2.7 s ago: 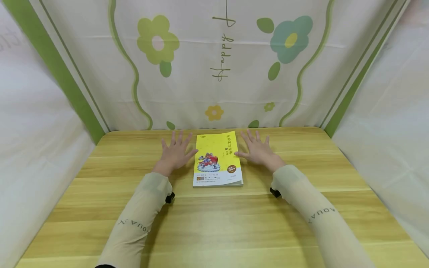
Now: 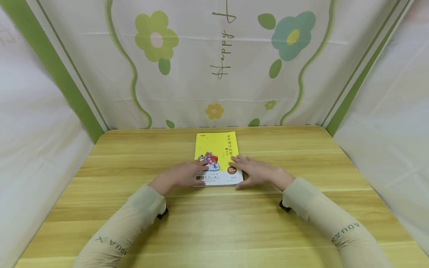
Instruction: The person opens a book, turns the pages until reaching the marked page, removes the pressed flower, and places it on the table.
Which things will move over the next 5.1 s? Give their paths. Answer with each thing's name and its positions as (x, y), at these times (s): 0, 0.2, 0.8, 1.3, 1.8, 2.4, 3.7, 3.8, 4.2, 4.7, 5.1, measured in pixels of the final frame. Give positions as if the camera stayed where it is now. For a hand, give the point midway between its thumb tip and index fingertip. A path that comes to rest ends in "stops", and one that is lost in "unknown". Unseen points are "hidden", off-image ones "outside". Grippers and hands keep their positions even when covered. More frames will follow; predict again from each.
yellow paperback book: (217, 159) (217, 159) (218, 158) (218, 158) (217, 158) (216, 158) (215, 157) (215, 157) (215, 157) (212, 157) (206, 158)
left hand: (207, 178) (207, 180) (208, 181) (208, 182) (208, 181) (208, 181) (202, 146) (201, 144) (205, 150) (201, 156) (200, 155)
right hand: (232, 176) (232, 176) (236, 178) (238, 178) (235, 172) (233, 155) (208, 171) (208, 171) (209, 176) (217, 179) (224, 181)

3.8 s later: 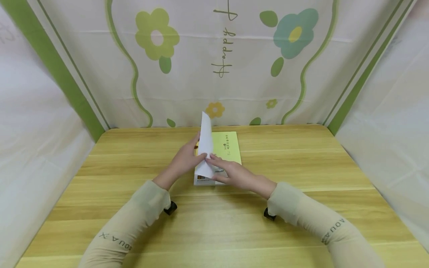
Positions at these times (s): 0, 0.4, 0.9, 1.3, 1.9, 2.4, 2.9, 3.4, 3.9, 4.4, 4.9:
yellow paperback book: (217, 156) (216, 156) (213, 156) (207, 157) (205, 157) stops
left hand: (202, 143) (206, 149) (202, 155) (201, 154) (196, 157) stops
right hand: (209, 170) (210, 175) (218, 178) (225, 180) (230, 179) (232, 179) (235, 179) (235, 180) (238, 180) (239, 178) (236, 167)

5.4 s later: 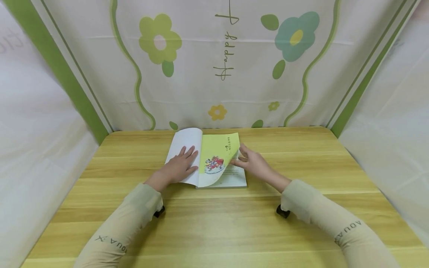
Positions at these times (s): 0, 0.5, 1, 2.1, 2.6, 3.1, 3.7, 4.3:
right hand: (236, 152) (214, 166) (207, 173) (206, 178) (222, 183) (232, 183) (235, 183) (238, 183)

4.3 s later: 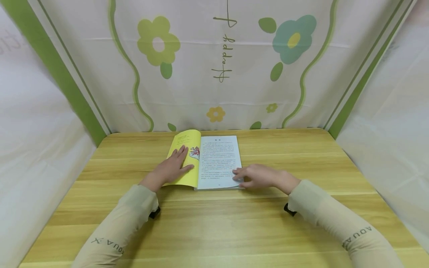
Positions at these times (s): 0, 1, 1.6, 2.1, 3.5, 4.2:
right hand: (237, 184) (237, 169) (233, 155) (223, 159) unknown

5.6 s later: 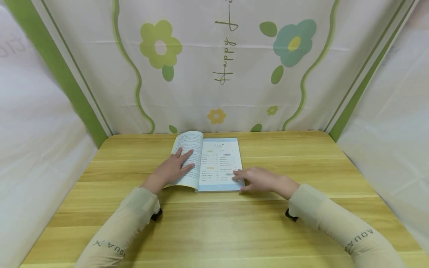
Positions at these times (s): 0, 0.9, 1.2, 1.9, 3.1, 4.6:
right hand: (236, 188) (239, 179) (239, 174) (237, 157) (213, 168) (196, 174)

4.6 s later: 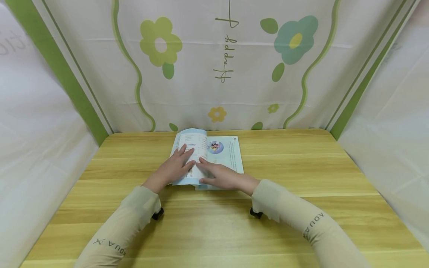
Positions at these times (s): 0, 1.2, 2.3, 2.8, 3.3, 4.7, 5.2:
right hand: (197, 172) (224, 184) (235, 185) (238, 184) (238, 180) (222, 160) (209, 171)

